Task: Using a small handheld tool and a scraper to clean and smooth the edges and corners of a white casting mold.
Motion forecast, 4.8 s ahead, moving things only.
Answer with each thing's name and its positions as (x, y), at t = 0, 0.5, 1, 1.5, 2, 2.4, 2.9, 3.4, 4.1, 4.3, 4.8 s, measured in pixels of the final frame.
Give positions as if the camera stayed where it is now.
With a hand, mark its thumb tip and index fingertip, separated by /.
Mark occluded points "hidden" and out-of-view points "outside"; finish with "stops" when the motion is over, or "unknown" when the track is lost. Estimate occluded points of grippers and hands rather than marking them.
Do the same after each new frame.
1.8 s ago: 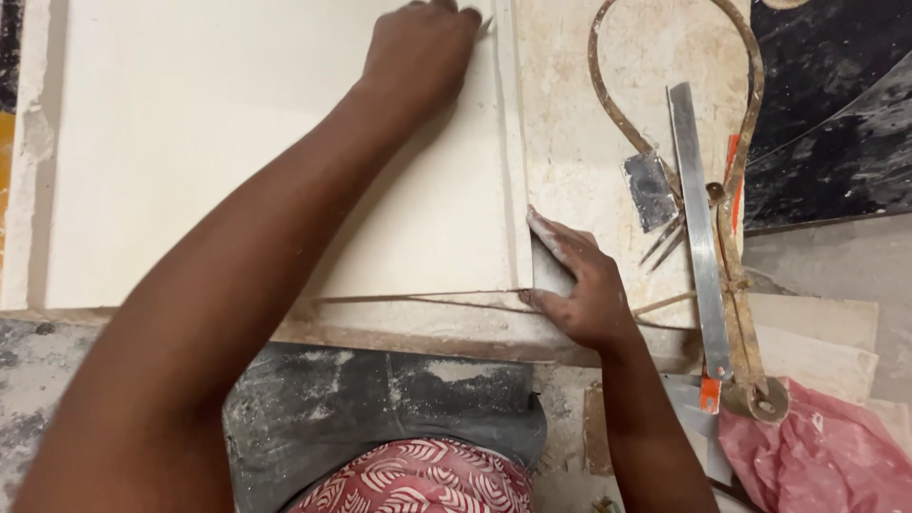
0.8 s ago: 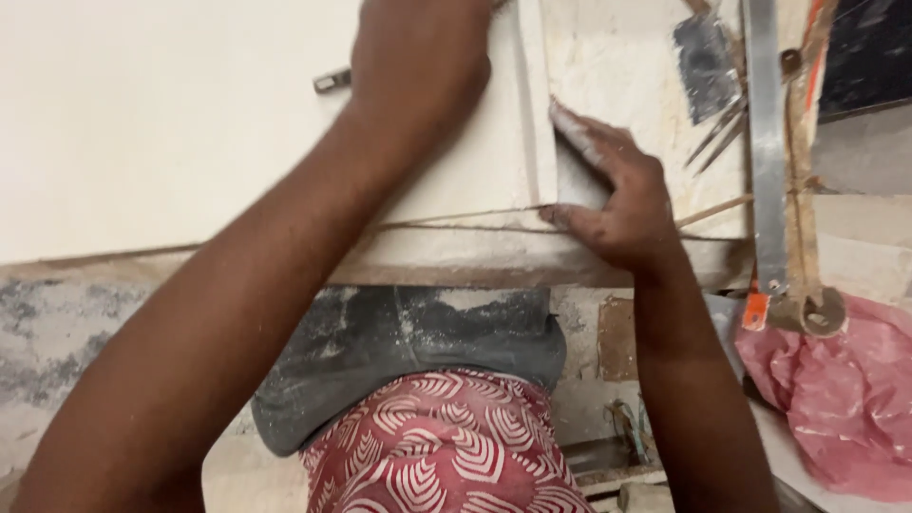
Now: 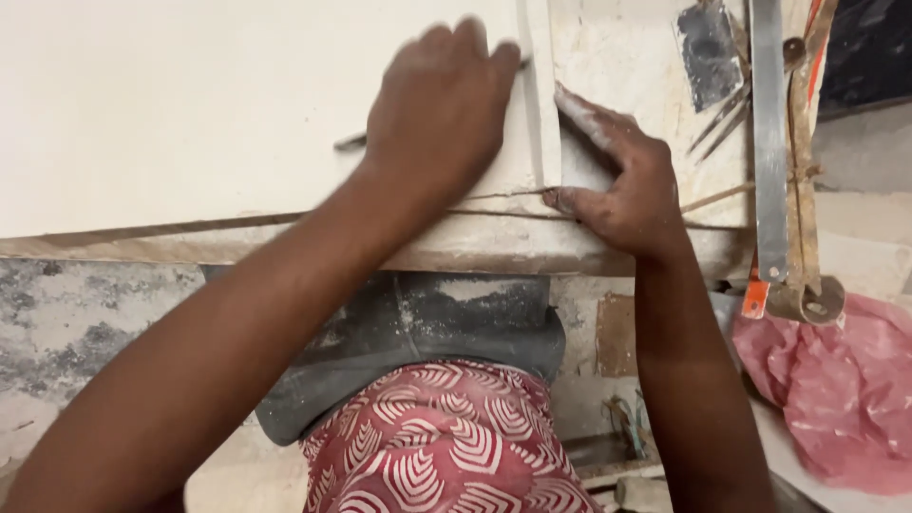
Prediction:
flat metal scraper blade with black markings: (428, 104) (409, 113) (422, 146) (416, 58) (404, 84) (464, 206) outside (521, 29) (546, 6) (557, 24) (581, 96)
left hand: (497, 83)/(504, 61) (480, 91)/(499, 67) (501, 169)/(519, 156) (507, 110)/(515, 103) (484, 68)/(498, 53) (507, 214)/(499, 206) outside (502, 73)/(485, 81) (506, 69)/(492, 77) (512, 95)/(498, 109) (505, 166)/(506, 162)
right hand: (536, 201)/(565, 98) (537, 191)/(567, 95) (536, 195)/(562, 97) (537, 188)/(560, 93) (537, 185)/(564, 95) (539, 177)/(563, 89) (539, 181)/(564, 89) (535, 181)/(559, 91) stops

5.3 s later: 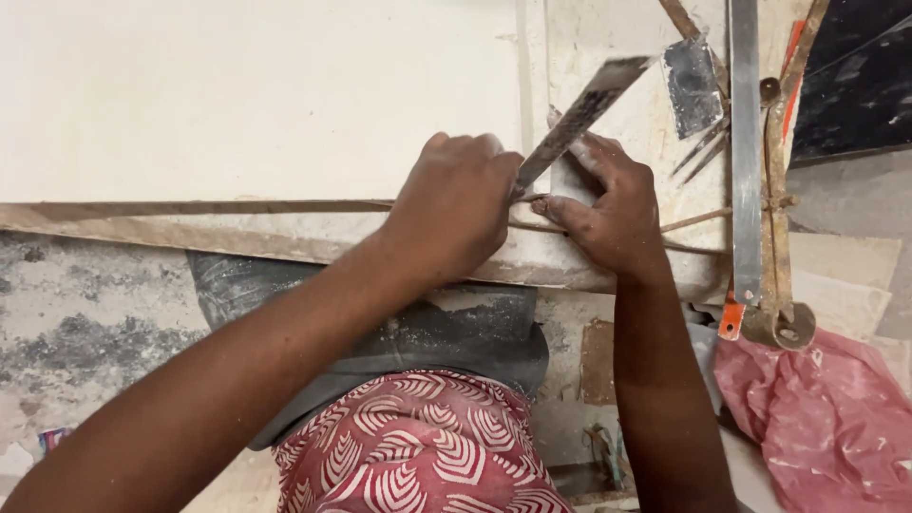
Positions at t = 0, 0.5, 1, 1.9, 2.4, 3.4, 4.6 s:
flat metal scraper blade with black markings: (573, 127) (544, 93) (529, 63) outside outside outside outside
left hand: (504, 181)/(502, 180) (495, 168)/(488, 174) (493, 130)/(482, 139) outside outside outside outside
right hand: (530, 203)/(558, 129) (530, 200)/(561, 127) (524, 205)/(548, 132) (508, 220)/(534, 145) (510, 224)/(526, 152) (522, 221)/(535, 143) (512, 207)/(537, 130)

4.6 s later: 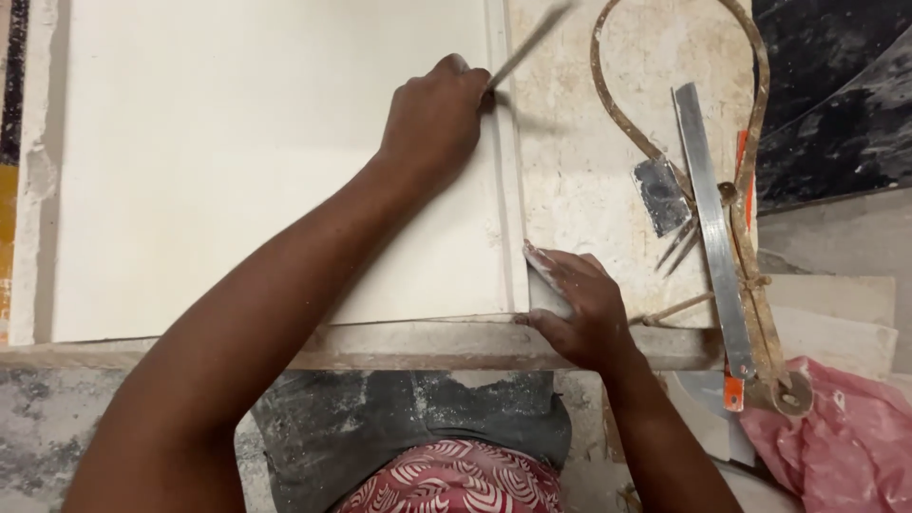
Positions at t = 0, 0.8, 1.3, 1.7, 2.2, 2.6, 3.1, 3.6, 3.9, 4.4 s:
flat metal scraper blade with black markings: (522, 51) (414, 267) (346, 253) (444, 149) (483, 99) (490, 96) (486, 96) (490, 102) (496, 126) (496, 119)
left hand: (486, 98)/(483, 100) (350, 230)/(363, 208) (366, 180)/(365, 141) (451, 87)/(439, 87) outside/(466, 6) (486, 18)/(477, 22) (484, 24)/(478, 31) (487, 37)/(478, 37) (492, 53)/(485, 55) (497, 54)/(489, 56)
right hand: (519, 313)/(531, 247) (516, 322)/(533, 242) (542, 262)/(531, 234) (538, 30)/(548, 7) outside outside outside outside stops

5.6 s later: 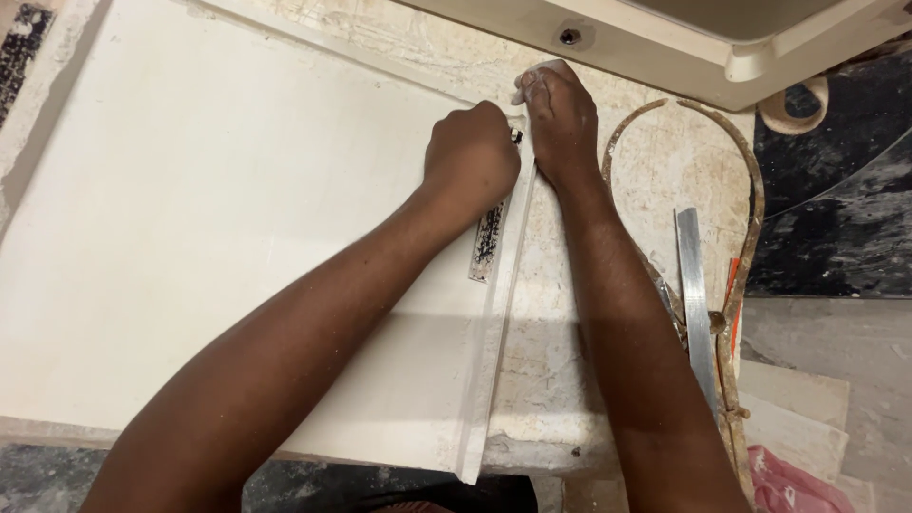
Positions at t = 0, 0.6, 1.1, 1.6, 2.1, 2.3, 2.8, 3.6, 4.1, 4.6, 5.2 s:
flat metal scraper blade with black markings: (494, 211) (493, 206) (488, 229) (498, 232) (495, 242) (500, 235) (449, 177) (550, 78) (566, 88) (556, 99) (533, 130)
left hand: (507, 147)/(490, 145) (516, 144)/(495, 142) (500, 161)/(495, 160) (510, 162)/(500, 170) (515, 179)/(500, 191) (515, 167)/(503, 170) (446, 106)/(443, 87) (510, 131)/(510, 133) (521, 146)/(520, 136) (513, 149)/(507, 148) (514, 162)/(509, 158)
right hand: (533, 78)/(520, 89) (533, 80)/(520, 93) (529, 83)/(517, 94) (534, 81)/(522, 91) (537, 85)/(526, 96) (537, 82)/(525, 94) (534, 82)/(524, 96) (530, 96)/(532, 102) (553, 156)/(544, 154) (534, 195)/(535, 164) (552, 207)/(536, 159)

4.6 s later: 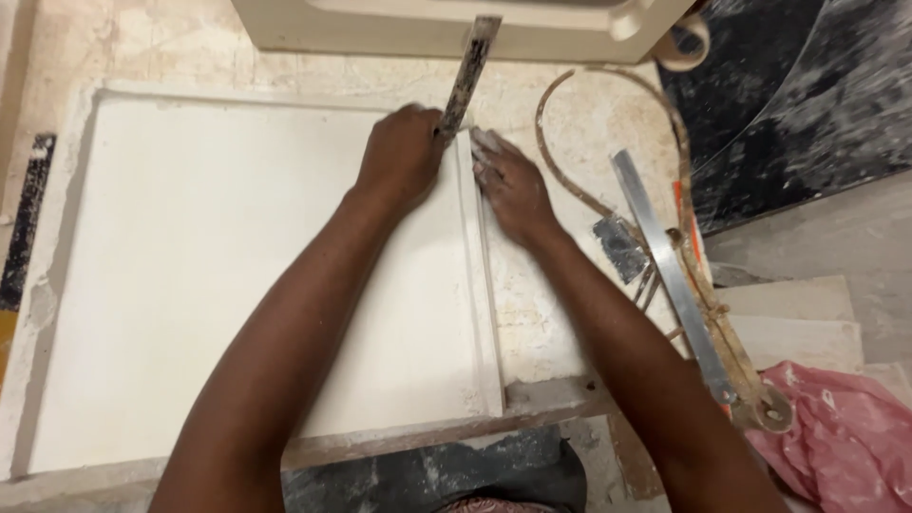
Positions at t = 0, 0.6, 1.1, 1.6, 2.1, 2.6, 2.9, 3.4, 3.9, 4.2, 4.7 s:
flat metal scraper blade with black markings: (466, 81) (457, 114) (469, 136) (445, 130) (448, 134) (483, 158) (436, 136) (493, 183) (453, 231) (440, 225) (444, 207)
left hand: (445, 134)/(441, 136) (451, 146)/(446, 144) (454, 177)/(445, 185) (429, 144)/(435, 134) (434, 147)/(437, 146) (440, 212)/(446, 218) (423, 154)/(432, 152) (445, 233)/(454, 237) (431, 197)/(437, 190) (423, 173)/(432, 160) (425, 145)/(414, 143)
right hand: (479, 169)/(473, 143) (498, 175)/(471, 138) (496, 177)/(480, 155) (483, 178)/(466, 144) (481, 175)/(463, 148) (474, 168)/(463, 141) (466, 172)/(455, 144) (484, 177)/(466, 146) (477, 173)/(466, 142) (486, 179)/(467, 144) (476, 174)/(463, 139)

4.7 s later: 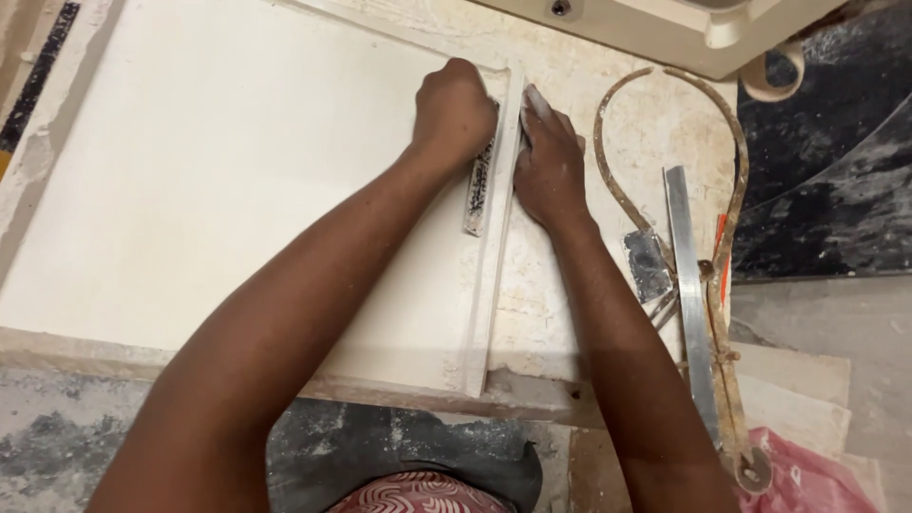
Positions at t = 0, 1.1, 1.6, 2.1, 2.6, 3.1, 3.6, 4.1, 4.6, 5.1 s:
flat metal scraper blade with black markings: (482, 168) (485, 175) (479, 182) (478, 191) (479, 183) (481, 180) (483, 180) (480, 187) (479, 183) (478, 193)
left hand: (483, 97)/(471, 92) (488, 107)/(483, 104) (480, 111)/(472, 111) (484, 118)/(479, 121) (482, 118)/(482, 118) (491, 107)/(474, 110) (492, 107)/(475, 107) (485, 107)/(476, 105) (486, 103)/(479, 100) (491, 113)/(481, 122)

